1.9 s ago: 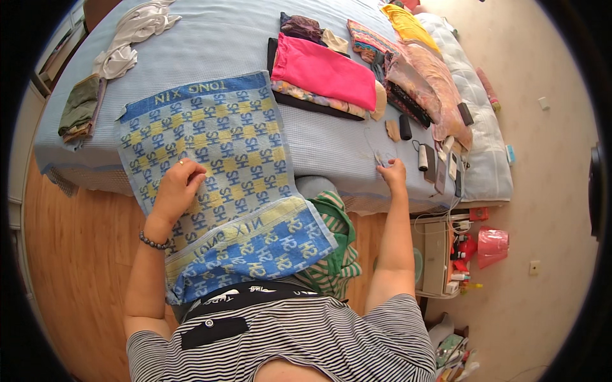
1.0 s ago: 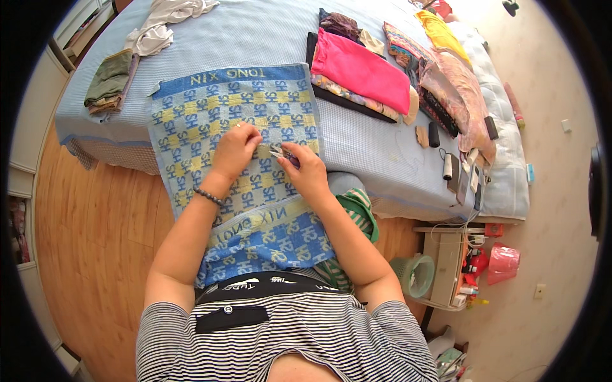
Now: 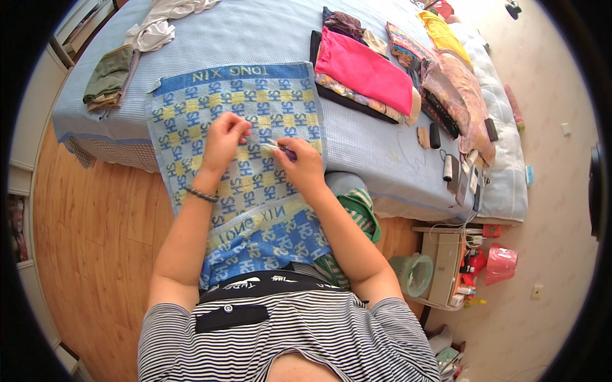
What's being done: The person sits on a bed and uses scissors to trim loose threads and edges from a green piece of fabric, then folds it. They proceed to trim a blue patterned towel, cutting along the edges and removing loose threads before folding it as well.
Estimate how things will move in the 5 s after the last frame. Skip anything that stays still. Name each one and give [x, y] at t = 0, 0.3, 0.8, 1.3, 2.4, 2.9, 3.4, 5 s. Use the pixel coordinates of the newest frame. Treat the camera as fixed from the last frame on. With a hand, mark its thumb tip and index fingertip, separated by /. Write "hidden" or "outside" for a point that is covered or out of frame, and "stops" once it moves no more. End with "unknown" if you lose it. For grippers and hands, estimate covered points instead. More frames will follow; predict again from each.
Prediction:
blue and yellow patterned towel: [249, 174] [249, 174] [255, 169] [256, 168] [232, 172] [223, 174] [223, 174] [222, 133]
small thread scissors: [282, 149] [302, 134] [295, 133] [278, 127] [252, 138] [222, 131] [232, 133] [207, 159]
left hand: [245, 124]/[244, 127] [250, 119]/[253, 116] [266, 110]/[264, 113] [268, 112]/[266, 114] [211, 127]/[210, 126] [205, 126]/[204, 125] [201, 126]/[202, 128] [185, 152]/[187, 155]
right hand: [277, 150]/[281, 143] [290, 136]/[296, 130] [289, 136]/[293, 130] [277, 131]/[279, 123] [248, 142]/[252, 132] [220, 135]/[223, 124] [228, 136]/[230, 125] [207, 162]/[209, 154]

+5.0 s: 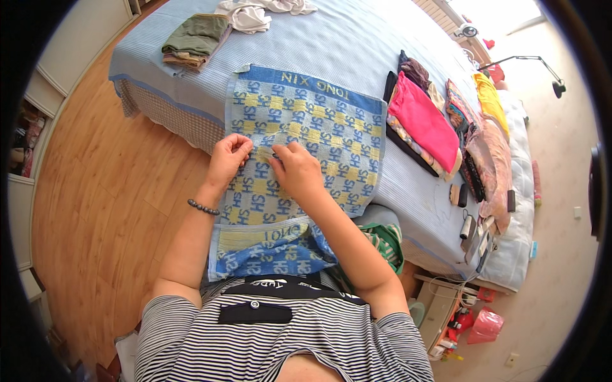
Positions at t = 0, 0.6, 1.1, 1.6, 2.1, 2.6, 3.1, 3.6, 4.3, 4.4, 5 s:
blue and yellow patterned towel: [296, 138] [311, 160] [277, 178] [274, 185] [314, 166] [298, 178] [298, 178] [298, 178] [298, 178] [298, 178] [305, 225]
small thread scissors: [274, 157] [256, 148] [286, 160] [275, 161] [262, 156] [309, 168] [332, 176] [442, 201] [419, 207] [419, 215] [415, 272]
left hand: [252, 142]/[252, 145] [249, 141]/[247, 143] [254, 154]/[255, 150] [255, 151]/[256, 153] [256, 149]/[256, 150] [272, 150]/[281, 144] [312, 152]/[331, 154] [329, 158]/[341, 157] [242, 173]/[249, 170] [242, 195]/[244, 190] [213, 342]/[227, 352]
right hand: [274, 160]/[277, 153] [258, 155]/[263, 151] [283, 163]/[288, 153] [274, 166]/[278, 156] [269, 164]/[269, 156] [293, 168]/[299, 153] [330, 177]/[330, 167] [433, 198]/[430, 201] [410, 198]/[405, 193] [369, 208]/[363, 198] [403, 278]/[405, 276]

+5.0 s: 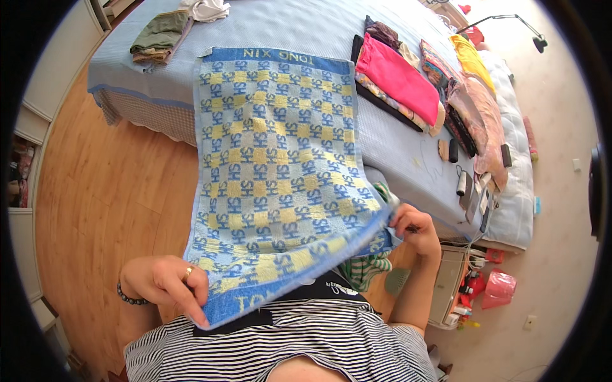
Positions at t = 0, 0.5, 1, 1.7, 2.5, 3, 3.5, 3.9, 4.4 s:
blue and yellow patterned towel: [277, 181] [275, 203] [281, 186] [281, 173] [281, 92] [280, 95] [274, 93] stops
small thread scissors: [409, 228] [372, 252] [350, 263] [362, 178] [327, 83] [292, 73] [281, 72] [276, 72] [291, 77]
left hand: [192, 313]/[205, 323] [191, 344]/[207, 357] [220, 264]/[223, 254] [205, 167]/[210, 163] [261, 76]/[261, 61] [271, 75]/[269, 66] [266, 61]/[265, 65] [267, 62]/[264, 63] [261, 58]/[259, 61]
right hand: [397, 236]/[399, 233] [356, 266]/[354, 241] [346, 265]/[346, 255] [353, 179]/[360, 187] [317, 80]/[312, 78] [285, 70]/[285, 71] [282, 75]/[284, 71] [275, 72]/[277, 68] [290, 79]/[293, 74]

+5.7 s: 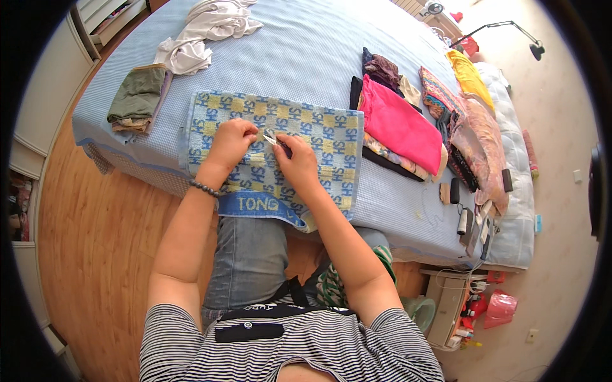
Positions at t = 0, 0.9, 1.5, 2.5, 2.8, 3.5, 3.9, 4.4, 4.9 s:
blue and yellow patterned towel: [266, 160] [254, 163] [304, 169] [283, 141] [289, 138] [277, 150] [278, 147] [277, 149] [275, 152]
small thread scissors: [278, 143] [259, 134] [344, 169] [312, 166] [320, 170] [349, 176] [352, 164] [343, 146] [344, 145]
left hand: [255, 132]/[252, 131] [253, 130]/[250, 132] [300, 160]/[301, 159] [305, 158]/[303, 159] [295, 148]/[295, 149] [342, 148]/[340, 140] [340, 137]/[337, 141] stops
right hand: [276, 147]/[279, 138] [263, 145]/[264, 136] [333, 163]/[332, 157] [314, 172]/[318, 163] [320, 176]/[325, 166] [352, 162]/[345, 157] [345, 162]/[350, 152] [344, 154]/[349, 141] [347, 154]/[350, 141]

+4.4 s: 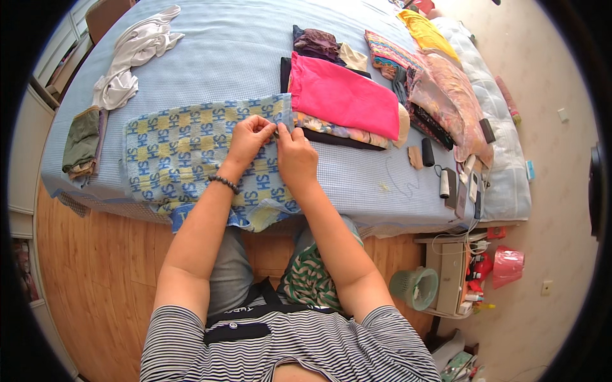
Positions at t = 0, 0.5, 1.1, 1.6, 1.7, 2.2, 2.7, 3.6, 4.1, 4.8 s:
blue and yellow patterned towel: [210, 155] [209, 158] [217, 166] [212, 167] [212, 167] [211, 163] [214, 167] [207, 183] [214, 182] [204, 189]
small thread scissors: [278, 133] [279, 132] [241, 155] [224, 146] [223, 144] [269, 178] [292, 212] [333, 221] [325, 229] [208, 183]
left hand: [274, 123]/[272, 128] [276, 127]/[274, 129] [217, 143]/[216, 140] [215, 137]/[215, 139] [216, 137]/[216, 139] [174, 162]/[176, 157] [151, 210]/[155, 208] [124, 237]/[130, 242] [140, 230]/[145, 234] [168, 173]/[169, 175]
right hand: [281, 141]/[283, 126] [284, 140]/[285, 125] [237, 161]/[240, 148] [225, 153]/[226, 140] [224, 152]/[224, 139] [252, 183]/[259, 166] [288, 215]/[287, 207] [320, 229]/[316, 230] [313, 231]/[307, 226] [200, 192]/[204, 177]

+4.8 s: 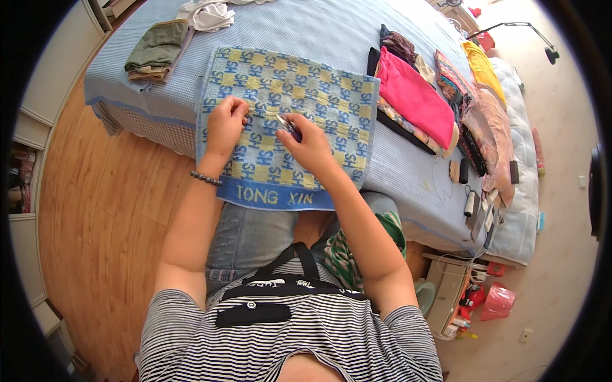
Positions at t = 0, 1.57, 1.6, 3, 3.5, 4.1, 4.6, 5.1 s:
blue and yellow patterned towel: [277, 134] [284, 121] stops
small thread scissors: [289, 127] [276, 124] [282, 128] [302, 164] [322, 166] [336, 170] [403, 181] [439, 187]
left hand: [247, 106]/[246, 109] [232, 110]/[233, 111] [230, 114]/[231, 114] [204, 129]/[208, 129] [272, 149]/[286, 146] [297, 140]/[325, 146] [303, 139]/[330, 145] [252, 134]/[270, 128]
right hand: [280, 132]/[285, 121] [273, 128]/[279, 117] [277, 132]/[283, 120] [286, 164]/[290, 150] [298, 170]/[305, 150] [318, 165]/[317, 160] [336, 161]/[339, 162] [432, 182]/[430, 185]

